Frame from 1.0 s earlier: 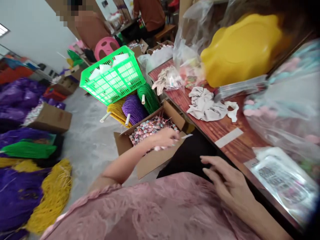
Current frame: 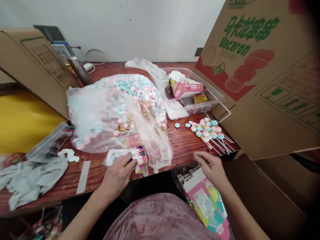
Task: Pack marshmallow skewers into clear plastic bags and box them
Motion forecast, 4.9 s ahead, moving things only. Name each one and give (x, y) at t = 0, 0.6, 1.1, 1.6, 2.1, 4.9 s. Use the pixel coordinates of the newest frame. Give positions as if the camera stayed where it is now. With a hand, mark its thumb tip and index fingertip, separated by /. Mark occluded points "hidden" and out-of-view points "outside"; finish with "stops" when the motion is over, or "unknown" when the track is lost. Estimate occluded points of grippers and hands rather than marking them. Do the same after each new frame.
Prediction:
left hand: (131, 167)/(136, 162) (129, 163)/(132, 163) (128, 163)/(130, 164) (128, 165)/(131, 165) (125, 167)/(128, 165) (124, 167)/(127, 167)
right hand: (197, 157)/(194, 157) (220, 141)/(219, 141) (217, 139)/(215, 139) (217, 117)/(215, 120) (212, 113)/(211, 117) unknown

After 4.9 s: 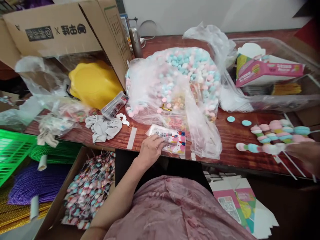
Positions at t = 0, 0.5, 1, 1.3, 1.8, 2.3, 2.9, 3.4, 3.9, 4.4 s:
pastel marshmallow skewer: hidden hidden (199, 142) (195, 144) (193, 145) (190, 149) (183, 148) (176, 143) (173, 146) (170, 145)
clear printed skewer bag: (169, 139) (169, 139) (168, 141) (169, 143) (169, 144) (170, 146) (170, 148) (166, 145) stops
left hand: (166, 142)/(167, 143) (165, 142)/(164, 145) (164, 142)/(163, 143) (164, 143)/(163, 145) (164, 142)/(164, 145) (164, 145)/(164, 148) (166, 147)/(165, 150) (171, 149)/(169, 141) (176, 161)/(174, 153) (166, 148)/(163, 145)

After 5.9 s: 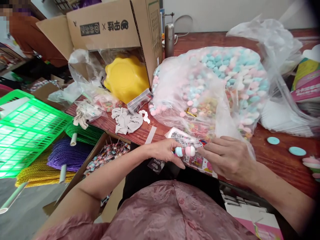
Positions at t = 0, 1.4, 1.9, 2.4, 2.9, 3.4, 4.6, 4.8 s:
pastel marshmallow skewer: (182, 152) (183, 151) (177, 144) (176, 145) (179, 151) (175, 158) (176, 161) (174, 164)
clear printed skewer bag: (173, 154) (177, 151) (173, 145) (172, 146) (175, 152) (173, 159) (173, 162) (171, 164)
left hand: (185, 171)/(183, 162) (181, 162)/(190, 145) (174, 164)/(183, 136) (180, 159)/(179, 152) (178, 160)/(175, 152) (184, 186)/(173, 164) (180, 172)/(175, 164) (182, 178)/(175, 168)
right hand: (207, 152)/(200, 153) (209, 154)/(200, 156) (199, 146)/(191, 146) (197, 145)/(191, 147) (194, 152)/(193, 156) (191, 153)/(189, 158) (192, 162)/(189, 166) (185, 164)/(186, 171)

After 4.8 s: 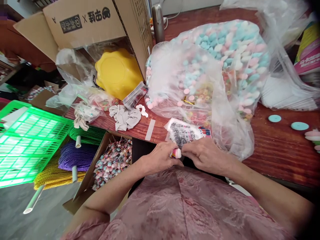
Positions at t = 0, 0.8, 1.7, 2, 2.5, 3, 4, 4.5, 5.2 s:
pastel marshmallow skewer: (175, 153) (179, 158) (177, 157) (177, 157) (179, 157) (176, 144) (179, 152) (170, 163) (163, 158)
clear printed skewer bag: (173, 154) (178, 158) (176, 158) (176, 158) (179, 157) (176, 143) (179, 151) (169, 165) (162, 160)
left hand: (184, 166)/(177, 157) (189, 178)/(180, 166) (189, 177)/(176, 163) (194, 176)/(184, 164) (185, 141)/(183, 154) (174, 136)/(179, 129) (178, 140)/(183, 143) (183, 149)/(182, 156) (179, 145)/(175, 155)
right hand: (186, 153)/(187, 159) (190, 156)/(191, 160) (190, 148)/(191, 153) (186, 156)/(185, 157) (189, 139)/(185, 141) (179, 135)/(178, 140) (179, 137)/(177, 140) (188, 149)/(174, 146) (187, 150)/(174, 143)

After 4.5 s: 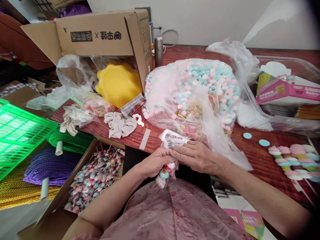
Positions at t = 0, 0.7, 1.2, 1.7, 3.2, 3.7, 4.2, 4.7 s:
pastel marshmallow skewer: (166, 171) (159, 167) (157, 165) (155, 163) (178, 114) (174, 131) (175, 136) (170, 167)
clear printed skewer bag: (166, 173) (158, 168) (156, 166) (154, 165) (178, 114) (174, 131) (175, 136) (170, 167)
gold twist tie: hidden hidden hidden hidden (214, 101) (178, 123) (178, 129) (185, 161)
left hand: (179, 157)/(177, 165) (175, 154)/(170, 164) (179, 166)/(180, 170) (164, 153)/(160, 160) (191, 110)/(190, 113) (184, 127)/(181, 134) (183, 133)/(182, 140) (186, 169)/(181, 169)
right hand: (182, 158)/(170, 154) (182, 159)/(170, 152) (184, 161)/(182, 168) (185, 129)/(180, 131) (208, 107)/(207, 101) (186, 129)/(179, 124) (180, 138)/(181, 139) (195, 169)/(182, 171)

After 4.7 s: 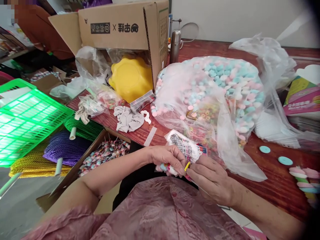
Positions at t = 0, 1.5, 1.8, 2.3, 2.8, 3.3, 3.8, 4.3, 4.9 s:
pastel marshmallow skewer: (171, 170) (184, 165) (173, 148) (106, 159) hidden hidden hidden hidden hidden
clear printed skewer bag: (171, 170) (184, 167) (173, 149) (105, 159) hidden hidden hidden hidden hidden
stack of clear printed bags: (186, 148) (186, 148) (186, 148) (186, 148) (183, 149) (191, 147) (186, 146) (185, 145) (196, 152)
gold twist tie: (187, 166) (187, 143) (181, 144) hidden hidden hidden hidden hidden hidden
left hand: (188, 175)/(182, 174) (193, 158)/(188, 128) (175, 153)/(179, 149) (102, 161)/(108, 157) (186, 165)/(187, 162) (181, 150)/(188, 147) (176, 132)/(179, 135) (190, 112)/(192, 114) (182, 154)/(189, 145)
right hand: (197, 177)/(183, 176) (194, 151)/(188, 153) (181, 148)/(183, 152) (157, 169)/(155, 168) (182, 134)/(178, 132) (212, 141)/(206, 129) (189, 156)/(185, 153) (188, 156)/(183, 153) (201, 168)/(193, 163)

